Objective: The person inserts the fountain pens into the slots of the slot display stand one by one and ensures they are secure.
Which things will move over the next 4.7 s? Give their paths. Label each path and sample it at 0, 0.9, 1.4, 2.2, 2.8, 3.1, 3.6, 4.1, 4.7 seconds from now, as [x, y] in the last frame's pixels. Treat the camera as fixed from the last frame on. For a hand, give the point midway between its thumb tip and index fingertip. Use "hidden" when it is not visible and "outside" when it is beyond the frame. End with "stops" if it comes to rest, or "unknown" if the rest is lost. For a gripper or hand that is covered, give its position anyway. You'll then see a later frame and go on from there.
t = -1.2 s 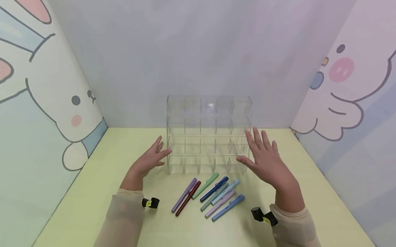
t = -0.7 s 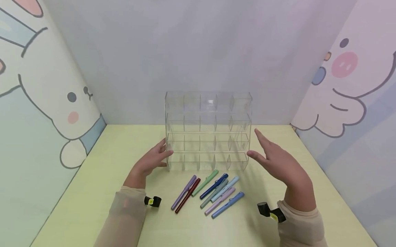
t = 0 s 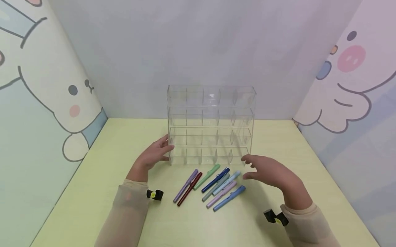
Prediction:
medium blue fountain pen: [230, 198] [230, 198] [229, 197] [229, 193] [231, 186] [233, 184] [233, 168] [232, 154] [231, 139]
right hand: [243, 172] [242, 194] [245, 192] [243, 187] [241, 179] [241, 175] [244, 162] [244, 148] [244, 132]

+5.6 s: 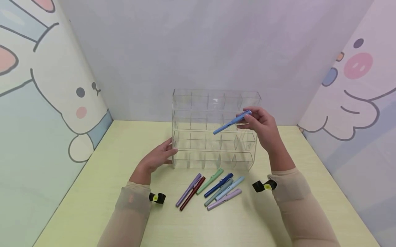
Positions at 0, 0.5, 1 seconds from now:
medium blue fountain pen: [233, 122] [232, 109] [229, 97]
right hand: [246, 114] [245, 100] [244, 86]

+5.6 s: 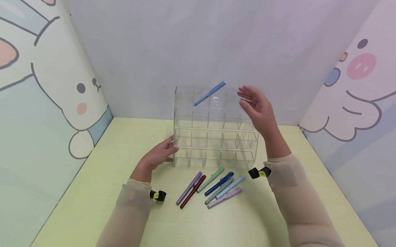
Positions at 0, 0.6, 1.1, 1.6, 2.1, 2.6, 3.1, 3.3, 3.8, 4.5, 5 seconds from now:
pale sky-blue fountain pen: [230, 187] [230, 187] [230, 187] [230, 187] [230, 187] [230, 187] [229, 188] [229, 188] [229, 188] [229, 185] [233, 173]
right hand: [243, 93] [248, 119] [252, 136] [248, 153] [243, 174] [240, 183] [242, 186] [242, 183] [245, 185] [242, 182] [237, 168]

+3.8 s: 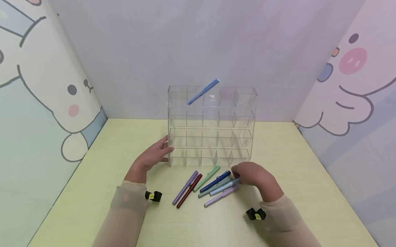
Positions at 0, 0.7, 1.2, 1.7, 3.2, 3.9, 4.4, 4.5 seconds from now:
pale sky-blue fountain pen: [225, 187] [225, 183] [228, 172] [229, 160] [242, 140] [242, 135] [243, 126] [243, 124]
right hand: [241, 183] [238, 180] [232, 166] [237, 151] [260, 131] [260, 128] [262, 119] [262, 117]

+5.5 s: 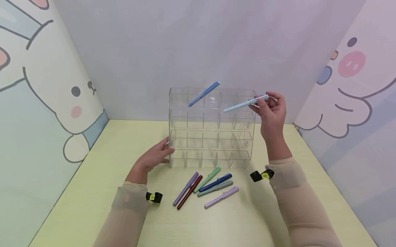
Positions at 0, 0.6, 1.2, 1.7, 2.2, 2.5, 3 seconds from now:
pale sky-blue fountain pen: [246, 104] [250, 92] [246, 82] [238, 84] [226, 91] [223, 93] [221, 94]
right hand: [265, 95] [269, 82] [264, 70] [252, 72] [240, 77] [236, 80] [235, 81]

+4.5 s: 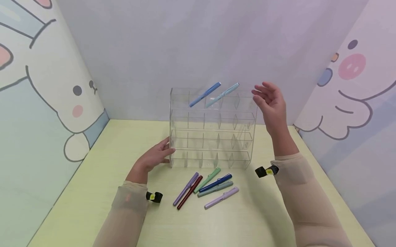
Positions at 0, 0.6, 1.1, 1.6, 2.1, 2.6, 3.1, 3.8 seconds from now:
right hand: [261, 89] [268, 111] [270, 125] [269, 131] [261, 137] [248, 151] [238, 175] [234, 192]

